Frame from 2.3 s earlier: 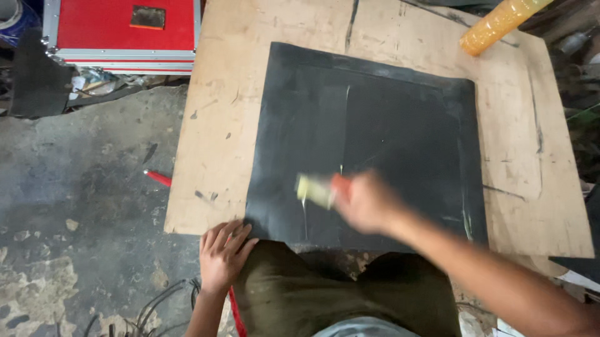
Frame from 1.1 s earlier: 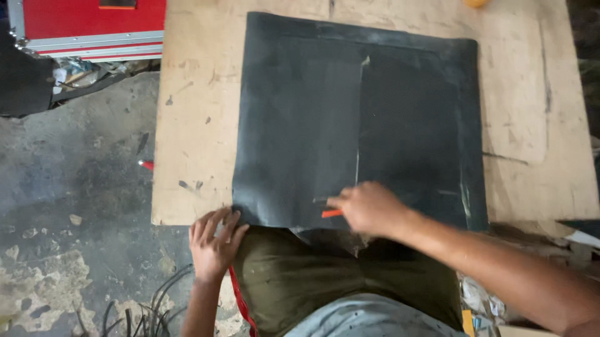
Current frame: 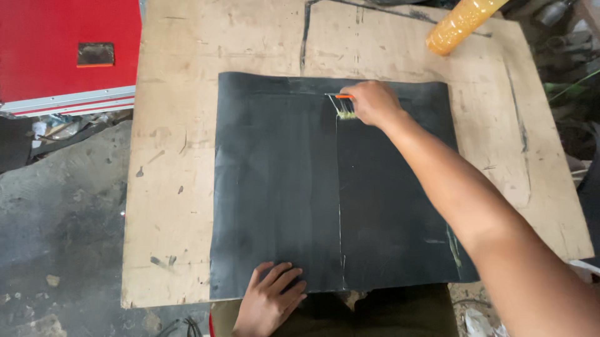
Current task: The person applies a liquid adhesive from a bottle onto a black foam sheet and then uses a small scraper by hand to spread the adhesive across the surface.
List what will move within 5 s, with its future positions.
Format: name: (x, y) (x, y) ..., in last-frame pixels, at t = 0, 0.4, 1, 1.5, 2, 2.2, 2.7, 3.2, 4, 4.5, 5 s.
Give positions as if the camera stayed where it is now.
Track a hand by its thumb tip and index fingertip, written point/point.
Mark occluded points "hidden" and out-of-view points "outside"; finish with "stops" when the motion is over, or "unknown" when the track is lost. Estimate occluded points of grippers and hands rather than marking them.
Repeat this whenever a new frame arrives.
metal scraper with orange grip: (345, 105) (343, 170) (348, 307) (347, 109) (347, 112) (378, 128) (370, 121) (383, 250) (385, 289) (423, 142) (390, 97)
black foam sheet: (336, 183) (337, 183) (347, 188) (342, 186) (336, 180) (337, 184) (341, 185) (344, 188) (341, 183) (348, 184) (341, 179)
left hand: (303, 291)/(302, 287) (305, 291)/(305, 286) (309, 289)/(307, 284) (307, 291)/(303, 287) (306, 291)/(303, 286) (307, 291)/(303, 285) (309, 289)/(304, 286) (314, 291)/(308, 284) (352, 281)/(350, 278) (361, 285)/(356, 279) (356, 284)/(349, 278)
right hand: (358, 102)/(345, 98) (361, 175)/(348, 172) (361, 304)/(345, 303) (368, 117)/(350, 108) (369, 110)/(349, 115) (400, 124)/(378, 128) (385, 123)/(370, 122) (403, 251)/(381, 242) (402, 294)/(387, 286) (434, 152)/(429, 147) (407, 97)/(392, 95)

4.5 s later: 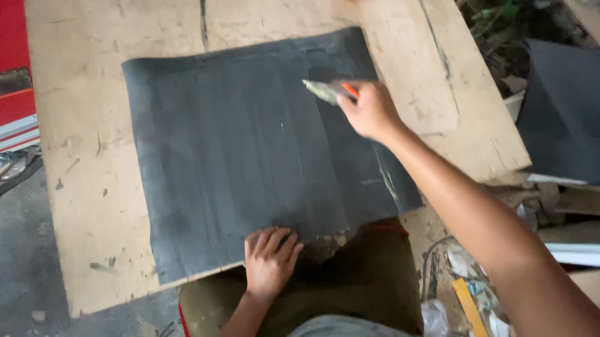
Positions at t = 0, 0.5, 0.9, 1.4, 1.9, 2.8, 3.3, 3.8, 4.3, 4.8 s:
metal scraper with orange grip: (328, 91) (303, 57) (316, 109) (349, 210) (351, 215) (369, 161) (376, 173) (366, 160) (376, 182) (391, 220)
black foam sheet: (267, 150) (262, 147) (260, 148) (265, 148) (263, 146) (261, 152) (269, 149) (256, 154) (249, 148) (252, 148)
left hand: (300, 242)/(295, 238) (298, 243)/(292, 239) (300, 239)/(294, 236) (303, 242)/(297, 236) (303, 242)/(295, 236) (302, 243)/(293, 237) (301, 245)/(293, 237) (357, 233)/(355, 214) (362, 220)/(359, 205) (363, 220)/(359, 204)
right hand: (340, 98)/(336, 95) (318, 52)/(305, 53) (335, 109)/(318, 108) (368, 209)/(350, 206) (370, 216)/(356, 215) (389, 160)/(373, 158) (394, 176)/(379, 171) (384, 161)/(370, 156) (396, 185)/(378, 181) (412, 228)/(395, 217)

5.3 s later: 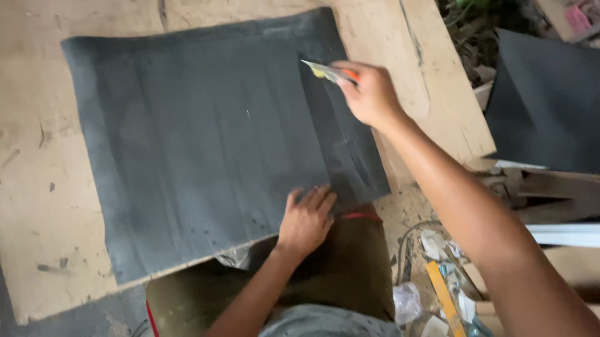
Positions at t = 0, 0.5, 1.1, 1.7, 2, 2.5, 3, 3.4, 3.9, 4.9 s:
metal scraper with orange grip: (330, 73) (298, 57) (337, 154) (352, 213) (348, 181) (313, 62) (336, 118) (358, 171) (358, 167) (336, 177)
left hand: (331, 217)/(334, 197) (317, 214)/(330, 188) (322, 216)/(324, 208) (322, 219)/(318, 202) (324, 219)/(318, 202) (322, 217)/(316, 203) (324, 219)/(317, 202) (323, 219)/(317, 200) (325, 216)/(315, 195) (300, 193)/(296, 183)
right hand: (341, 81)/(340, 77) (313, 52)/(299, 52) (356, 154)/(339, 153) (372, 217)/(354, 211) (365, 192)/(352, 183) (332, 57)/(317, 58) (351, 115)/(338, 115) (377, 170)/(359, 167) (377, 166)/(360, 164) (335, 181)/(344, 182)

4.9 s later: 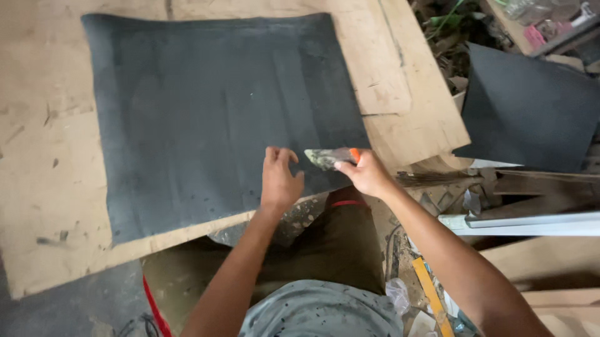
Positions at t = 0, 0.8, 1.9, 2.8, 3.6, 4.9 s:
metal scraper with orange grip: (331, 158) (316, 188) (177, 207) (312, 174) (373, 152) (323, 93)
black foam sheet: (230, 122) (231, 119) (235, 115) (234, 122) (244, 113) (249, 123)
left hand: (297, 173)/(294, 163) (240, 168)/(249, 150) (123, 200)/(120, 184) (124, 204)/(121, 189) (126, 201)/(125, 189) (129, 205)/(130, 193)
right hand: (331, 161)/(338, 163) (336, 185)/(321, 185) (195, 186)/(193, 196) (332, 173)/(319, 174) (390, 155)/(370, 160) (342, 96)/(319, 100)

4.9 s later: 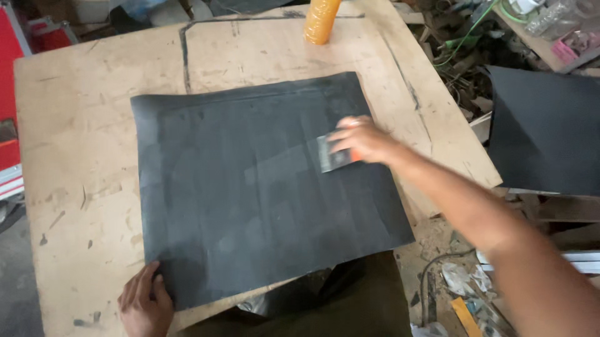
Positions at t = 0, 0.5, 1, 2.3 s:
metal scraper with orange grip: (337, 152) (429, 168) (423, 167) (423, 167)
black foam sheet: (267, 183) (265, 193) (255, 208) outside
left hand: (156, 277)/(157, 264) (147, 281)/(131, 277) (148, 296)/(117, 287) outside
right hand: (357, 149)/(334, 156) (440, 157)/(445, 156) (357, 180)/(364, 175) (7, 96)/(2, 72)

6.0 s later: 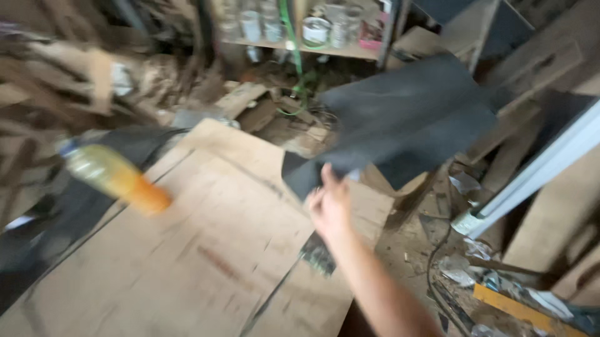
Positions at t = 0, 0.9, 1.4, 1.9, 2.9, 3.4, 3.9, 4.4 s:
black foam sheet: (394, 126) outside outside outside outside outside outside outside
plastic bottle of yellow adhesive: (114, 176) (114, 176) (114, 176) (114, 176) (114, 176) (127, 178) (43, 250) outside

